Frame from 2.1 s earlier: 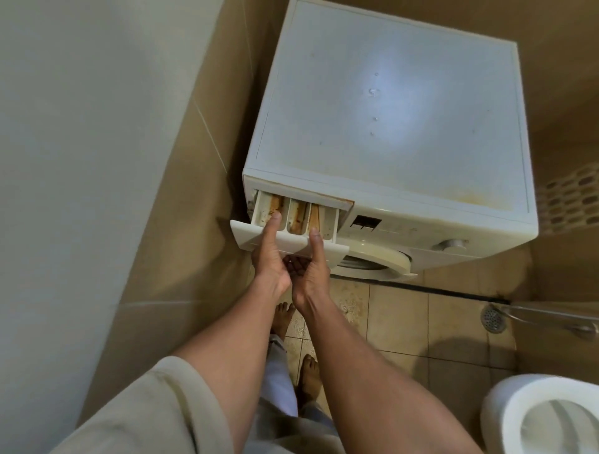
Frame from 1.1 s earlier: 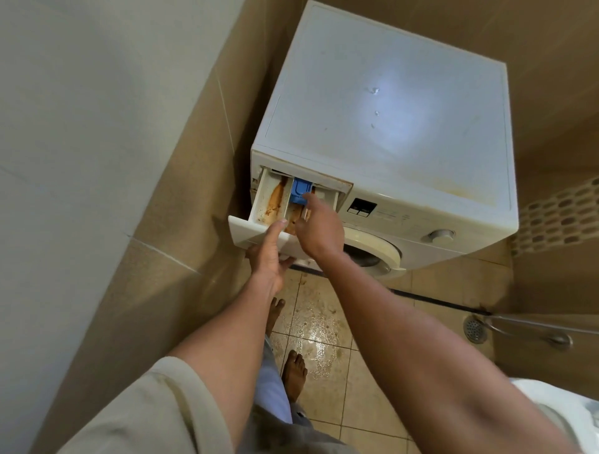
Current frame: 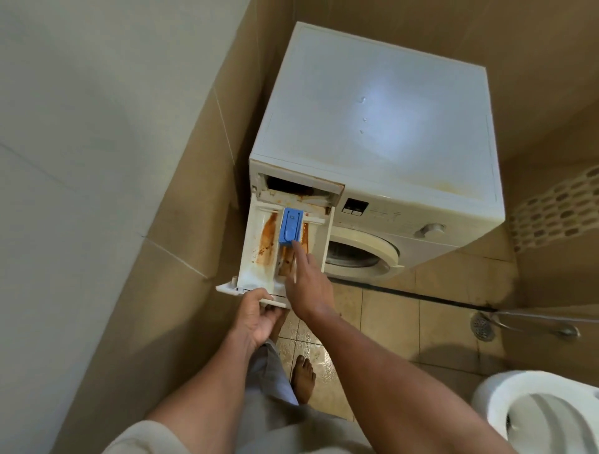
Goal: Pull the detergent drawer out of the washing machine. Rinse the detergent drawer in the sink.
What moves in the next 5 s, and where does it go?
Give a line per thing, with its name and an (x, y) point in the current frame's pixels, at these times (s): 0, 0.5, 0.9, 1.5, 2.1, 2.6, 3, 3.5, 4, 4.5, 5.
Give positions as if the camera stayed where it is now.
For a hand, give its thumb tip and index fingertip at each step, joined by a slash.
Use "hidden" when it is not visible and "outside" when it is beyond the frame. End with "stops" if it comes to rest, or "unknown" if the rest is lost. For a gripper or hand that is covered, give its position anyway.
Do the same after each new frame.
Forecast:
white detergent drawer with blue insert: (285, 249) (369, 279) (486, 397) outside hidden hidden outside outside outside outside outside
left hand: (274, 304)/(275, 288) (342, 326)/(344, 302) (457, 424)/(410, 377) outside unknown
right hand: (291, 273)/(294, 240) (392, 308)/(392, 301) (493, 439)/(478, 430) outside unknown

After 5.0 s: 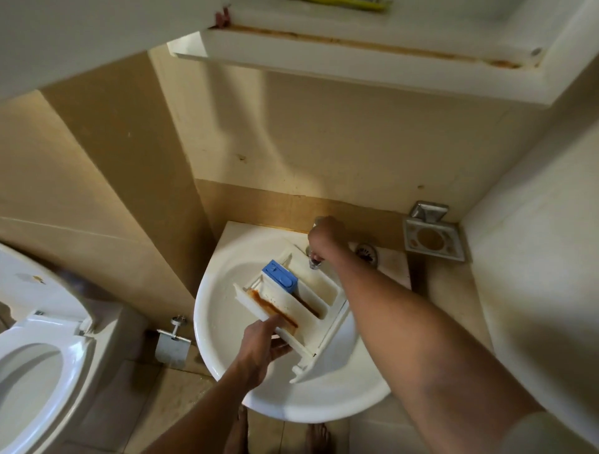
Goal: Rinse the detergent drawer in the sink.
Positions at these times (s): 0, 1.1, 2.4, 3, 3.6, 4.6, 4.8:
white detergent drawer with blue insert: (298, 303) (316, 327) (339, 304) (319, 315) (312, 317) (295, 319) (291, 315)
chrome faucet handle: (319, 222) (320, 227) (324, 213) (326, 212) (325, 215) (319, 225) (319, 225)
left hand: (281, 324)/(289, 323) (297, 297)/(296, 298) (332, 237)/(329, 227) (338, 230)/(327, 228) (332, 233)/(324, 234) (260, 286)/(265, 287) (249, 307)/(257, 300)
right hand: (317, 239)/(313, 238) (341, 348)/(341, 356) (318, 328)/(326, 324) (303, 338)/(303, 335) (305, 332)/(305, 330) (320, 309)/(319, 318) (327, 280)/(325, 289)

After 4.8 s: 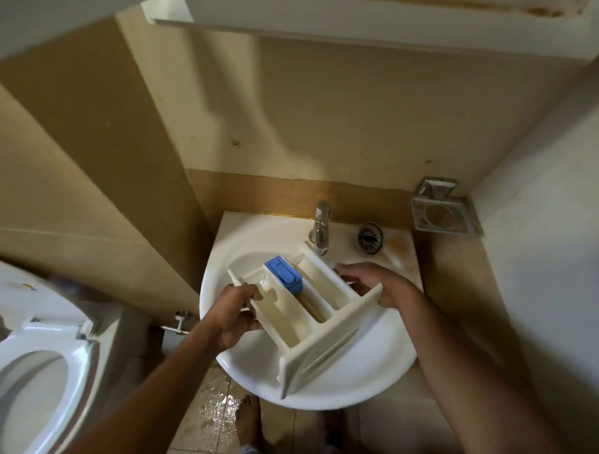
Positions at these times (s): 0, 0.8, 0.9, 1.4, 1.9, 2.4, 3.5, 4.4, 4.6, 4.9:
white detergent drawer with blue insert: (301, 305) (309, 307) (307, 316) (288, 307) (309, 306) (305, 308) (308, 311) (316, 322) stops
left hand: (258, 301)/(264, 293) (264, 314)/(270, 312) (259, 312)/(277, 313) (289, 341)/(285, 324) (314, 341)/(309, 327) (313, 345)/(309, 331) (306, 337)/(306, 354) (304, 270)/(314, 264) stops
right hand: (336, 266)/(333, 276) (362, 322)/(347, 304) (360, 319)/(343, 302) (319, 229)/(328, 230) (327, 209)/(335, 212) (311, 267)/(308, 261) (303, 287)/(299, 290) (317, 265)/(310, 261) stops

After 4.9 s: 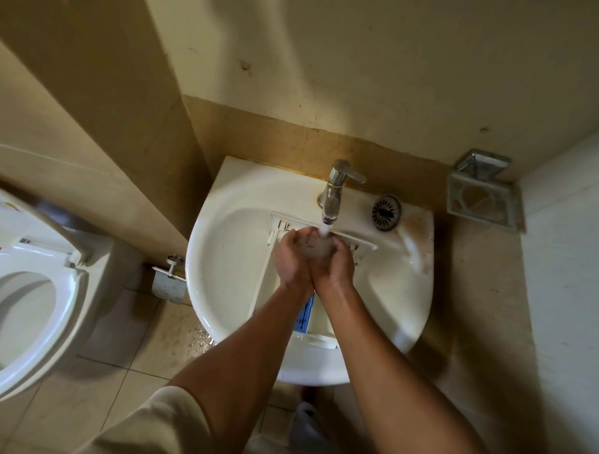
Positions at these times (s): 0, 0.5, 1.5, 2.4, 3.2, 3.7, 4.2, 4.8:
white detergent drawer with blue insert: (310, 301) (310, 301) (321, 294) (315, 283) (310, 290) (309, 285) stops
left hand: (302, 238)/(315, 232) (290, 244)/(301, 261) (276, 270)/(283, 284) (297, 298)/(297, 305) (268, 271)/(272, 283) (269, 268)/(274, 277) (272, 281)/(275, 264) (267, 281)/(274, 261)
right hand: (324, 236)/(315, 230) (311, 273)/(297, 274) (357, 303)/(357, 307) (352, 214)/(359, 256) (344, 296)/(340, 299) (352, 285)/(347, 298) (350, 285)/(344, 291) (353, 284)/(354, 302)

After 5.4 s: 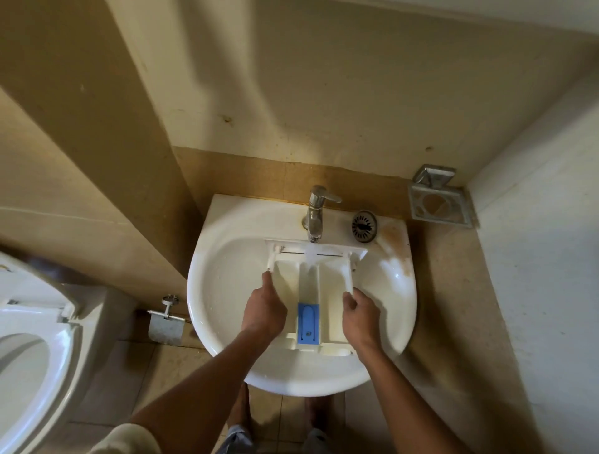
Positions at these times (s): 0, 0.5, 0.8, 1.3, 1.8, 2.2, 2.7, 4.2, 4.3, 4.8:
white detergent drawer with blue insert: (310, 296) (302, 294) (310, 296) (321, 302) (319, 288) (322, 293) (326, 289) (305, 296) stops
left hand: (274, 295)/(274, 276) (271, 290)/(267, 271) (275, 295)/(273, 274) (291, 310)/(298, 303) (295, 327)/(301, 335) (308, 329)/(310, 336) (360, 343)/(370, 377) (264, 289)/(267, 279) (264, 287)/(266, 278) (266, 284)/(267, 274)
right hand: (347, 295)/(343, 307) (339, 297)/(338, 307) (344, 300)/(346, 312) (350, 290)/(347, 286) (325, 247)/(348, 257) (365, 247)/(345, 271) (340, 304)/(335, 278) (320, 263)/(313, 261) (321, 263)/(311, 262) (320, 265)/(301, 254)

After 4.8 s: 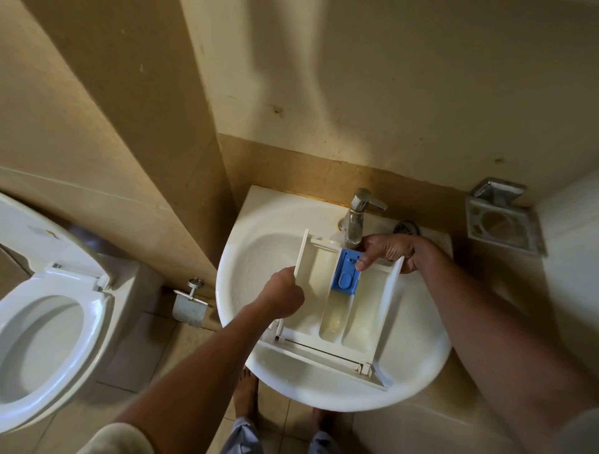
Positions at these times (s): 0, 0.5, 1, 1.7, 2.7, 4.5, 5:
white detergent drawer with blue insert: (339, 303) (338, 304) (338, 304) (342, 307) (347, 303) (341, 321) (323, 285)
left hand: (297, 286)/(298, 275) (296, 286)/(297, 276) (296, 286)/(296, 275) (297, 292)/(296, 282) (318, 285)/(318, 287) (286, 297)/(289, 317) (303, 286)/(312, 279)
right hand: (357, 274)/(336, 259) (355, 272)/(335, 257) (355, 271)/(336, 255) (357, 239)/(348, 246) (382, 272)/(381, 290) (365, 250)/(355, 254) (348, 231)/(354, 252)

